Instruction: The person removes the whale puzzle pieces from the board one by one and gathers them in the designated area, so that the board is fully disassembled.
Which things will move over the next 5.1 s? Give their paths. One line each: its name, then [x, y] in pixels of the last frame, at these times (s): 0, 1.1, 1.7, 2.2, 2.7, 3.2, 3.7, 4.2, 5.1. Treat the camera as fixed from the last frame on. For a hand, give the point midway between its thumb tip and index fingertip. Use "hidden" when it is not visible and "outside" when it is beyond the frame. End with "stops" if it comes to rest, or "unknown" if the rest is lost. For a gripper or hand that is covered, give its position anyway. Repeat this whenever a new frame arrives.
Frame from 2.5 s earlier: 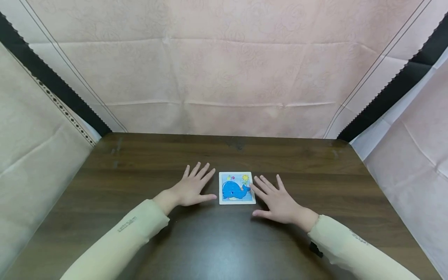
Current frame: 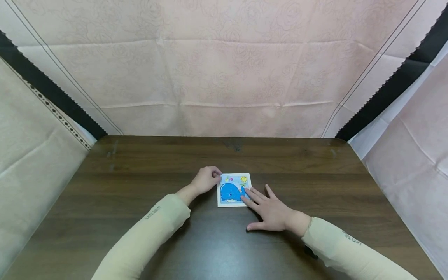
light blue corner puzzle piece: [225, 180] [224, 181] [224, 180] [224, 179] [215, 165] [200, 164] [185, 166] [176, 171] [176, 176]
left hand: [220, 177] [220, 177] [220, 176] [220, 176] [209, 163] [195, 162] [180, 164] [171, 168] [172, 173]

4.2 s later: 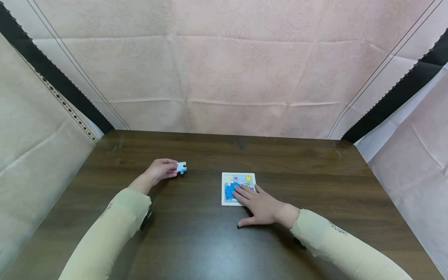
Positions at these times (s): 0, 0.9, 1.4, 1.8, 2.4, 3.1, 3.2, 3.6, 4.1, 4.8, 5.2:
left hand: [177, 164] [177, 169] [175, 169] [182, 163] [214, 164] [229, 173] [230, 174] [231, 174] [234, 176] stops

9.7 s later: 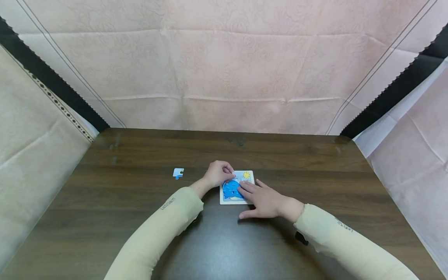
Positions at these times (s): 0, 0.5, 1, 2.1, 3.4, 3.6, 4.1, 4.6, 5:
puzzle piece with pink fish: [237, 177] [237, 176] [237, 176] [238, 175] [219, 158] [214, 159] [200, 157] [199, 165] [196, 172]
left hand: [233, 175] [234, 176] [232, 176] [235, 175] [216, 159] [210, 159] [198, 157] [195, 164] [193, 170]

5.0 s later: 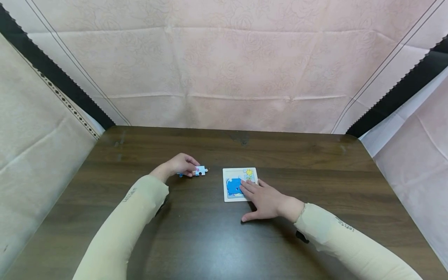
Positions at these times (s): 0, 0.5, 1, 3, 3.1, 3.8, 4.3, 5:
puzzle piece with yellow sun: [249, 173] [249, 173] [249, 173] [249, 173] [250, 172] [245, 165] [232, 160] [216, 164]
left hand: [196, 168] [195, 167] [206, 162] [245, 169] [245, 170] [241, 163] [227, 157] [211, 161]

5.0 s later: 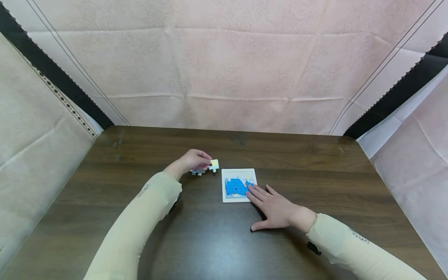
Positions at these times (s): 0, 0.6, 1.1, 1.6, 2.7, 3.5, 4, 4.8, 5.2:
blue whale head puzzle piece: [230, 185] [230, 185] [230, 185] [230, 185] [230, 185] [231, 185] [231, 185] [232, 180] [226, 175]
left hand: [209, 161] [208, 165] [209, 166] [208, 163] [227, 177] [228, 179] [229, 180] [228, 178] [222, 173]

